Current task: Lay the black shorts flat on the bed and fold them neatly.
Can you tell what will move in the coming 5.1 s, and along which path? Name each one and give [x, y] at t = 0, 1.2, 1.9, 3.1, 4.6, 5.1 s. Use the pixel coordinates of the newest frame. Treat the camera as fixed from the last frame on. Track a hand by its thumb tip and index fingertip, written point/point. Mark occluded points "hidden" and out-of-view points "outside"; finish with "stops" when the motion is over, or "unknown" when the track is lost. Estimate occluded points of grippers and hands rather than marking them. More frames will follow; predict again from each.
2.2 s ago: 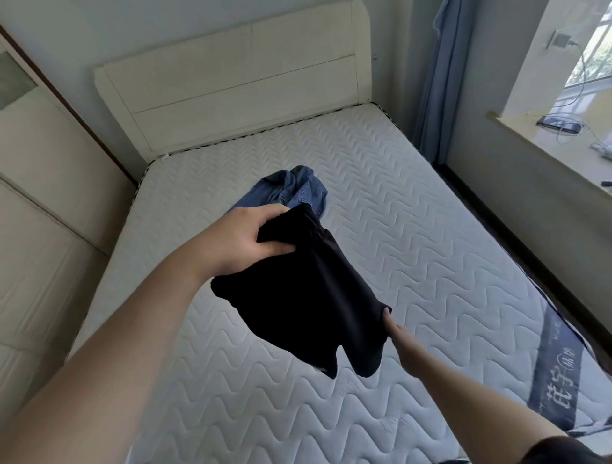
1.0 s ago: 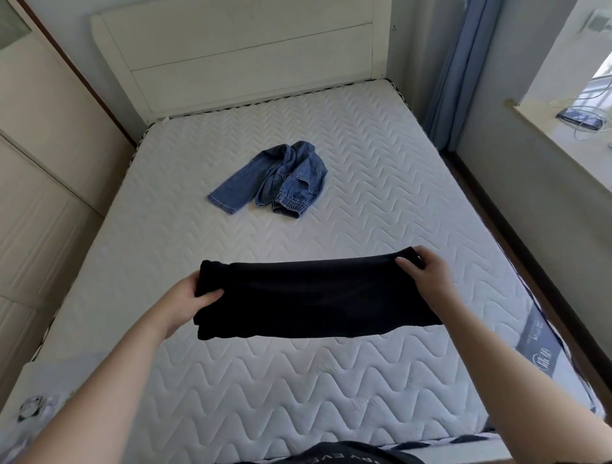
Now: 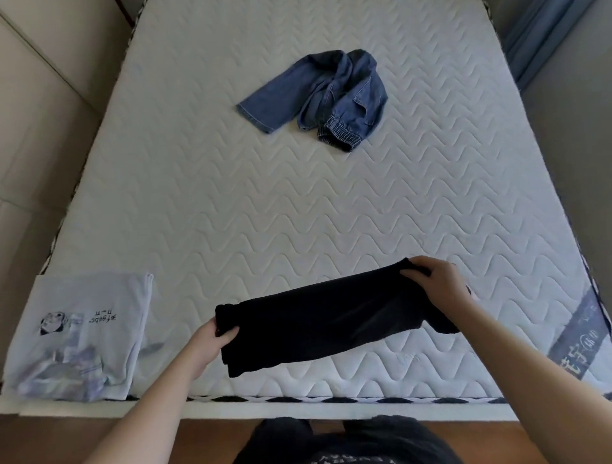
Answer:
black shorts: [325, 317] [308, 278] [314, 278] [336, 285] stops
left hand: [241, 329]/[238, 316] [232, 293]/[221, 287] [299, 272]/[300, 257] [375, 251]/[371, 238] [377, 229]/[372, 229] [374, 234]/[375, 225]
right hand: [402, 271]/[402, 264] [358, 264]/[364, 245] [381, 265]/[387, 262] [381, 296]/[391, 290] [391, 317]/[398, 323] [388, 308]/[396, 308]

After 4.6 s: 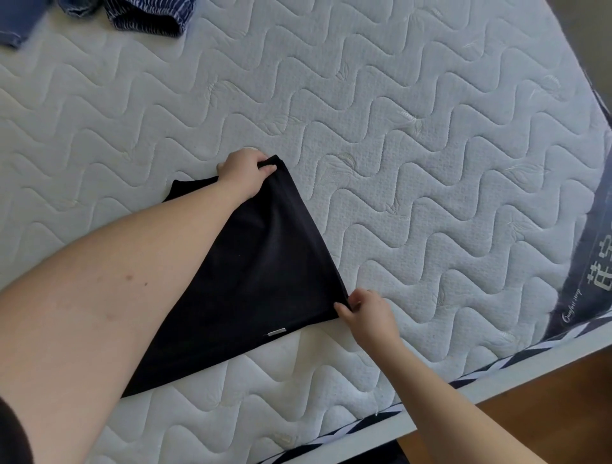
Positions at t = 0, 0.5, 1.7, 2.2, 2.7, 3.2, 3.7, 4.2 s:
black shorts: [229, 287] [227, 284] [234, 277] [229, 279] [229, 280] [202, 307] [194, 308] [190, 309]
left hand: [273, 163]/[268, 167] [273, 174]/[271, 157] [198, 204]/[183, 195] [195, 195]/[195, 182] [205, 183]/[203, 178] [231, 285]/[231, 275] [228, 309]/[237, 290] [255, 292]/[255, 271]
right hand: [336, 302]/[348, 309] [327, 291]/[340, 286] [284, 184]/[292, 149] [257, 187]/[265, 170] [282, 177]/[284, 168] [322, 256]/[310, 249] [320, 255]/[325, 247] [326, 246]/[332, 248]

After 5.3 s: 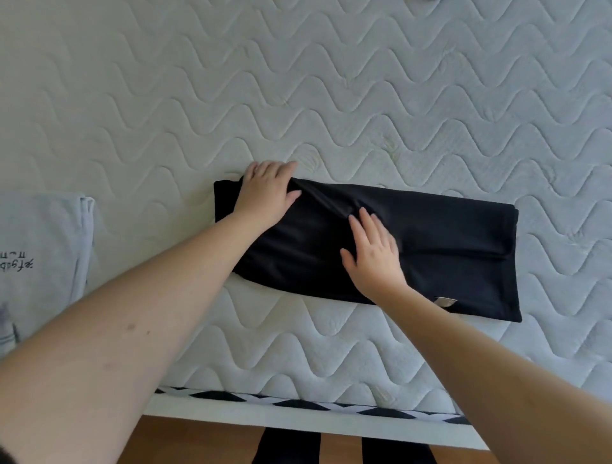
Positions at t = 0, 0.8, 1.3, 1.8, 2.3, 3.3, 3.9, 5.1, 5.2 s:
black shorts: [368, 244] [356, 241] [361, 248] [349, 245] [347, 243] [341, 242] [315, 236] [264, 235] [266, 234]
left hand: [296, 189]/[291, 163] [275, 182]/[267, 162] [242, 239]/[222, 245] [224, 242]/[207, 234] [324, 240]/[325, 206] [398, 286]/[385, 240] [386, 179]/[417, 197] [228, 203]/[228, 201] [220, 204]/[218, 202]
right hand: [344, 247]/[355, 214] [350, 253]/[368, 218] [283, 287]/[285, 250] [293, 294]/[294, 259] [365, 275]/[376, 245] [486, 250]/[485, 254] [412, 220]/[419, 209] [270, 219]/[265, 204] [300, 215]/[303, 196]

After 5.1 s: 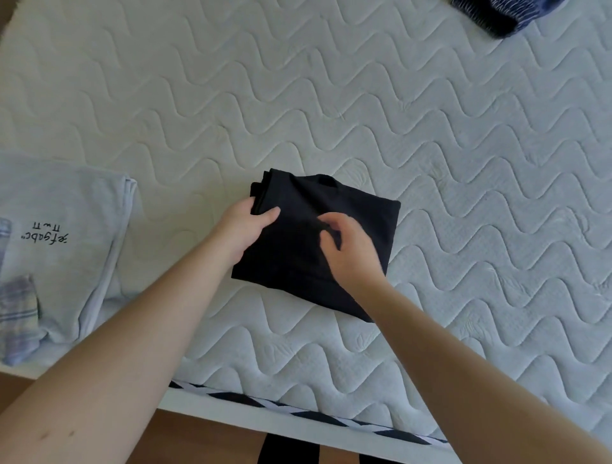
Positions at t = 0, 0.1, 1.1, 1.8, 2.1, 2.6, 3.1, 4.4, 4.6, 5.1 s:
black shorts: [308, 244] [311, 243] [347, 218] [378, 234] [376, 249] [375, 244] [375, 241] [371, 248] [374, 250] [395, 288]
left hand: [279, 207]/[277, 205] [270, 206]/[268, 204] [293, 205]/[290, 176] [294, 268]/[316, 246] [299, 275]/[317, 259] [344, 282]/[354, 279] [328, 267]/[344, 264] [329, 229]/[304, 223] [336, 242]/[327, 227] [320, 274]/[317, 249]
right hand: [324, 230]/[320, 214] [353, 231]/[356, 212] [413, 230]/[415, 212] [443, 283]/[436, 271] [460, 292]/[452, 282] [390, 288]/[386, 299] [401, 280]/[391, 273] [430, 269]/[441, 265] [426, 248]/[433, 248] [492, 280]/[491, 259]

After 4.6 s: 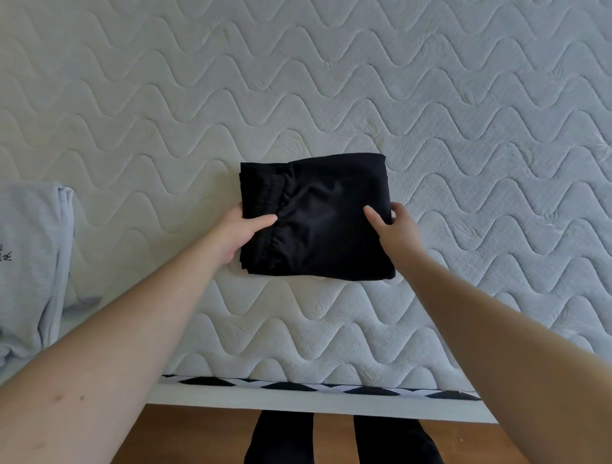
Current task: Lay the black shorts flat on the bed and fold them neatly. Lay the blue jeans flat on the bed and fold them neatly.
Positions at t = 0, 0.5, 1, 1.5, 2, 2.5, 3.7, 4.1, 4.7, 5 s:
black shorts: [318, 217] [309, 245] outside hidden hidden outside outside outside outside outside
left hand: [277, 216]/[269, 203] [232, 245]/[225, 221] outside unknown
right hand: [366, 206]/[378, 206] [400, 222]/[402, 202] outside/[576, 445] unknown

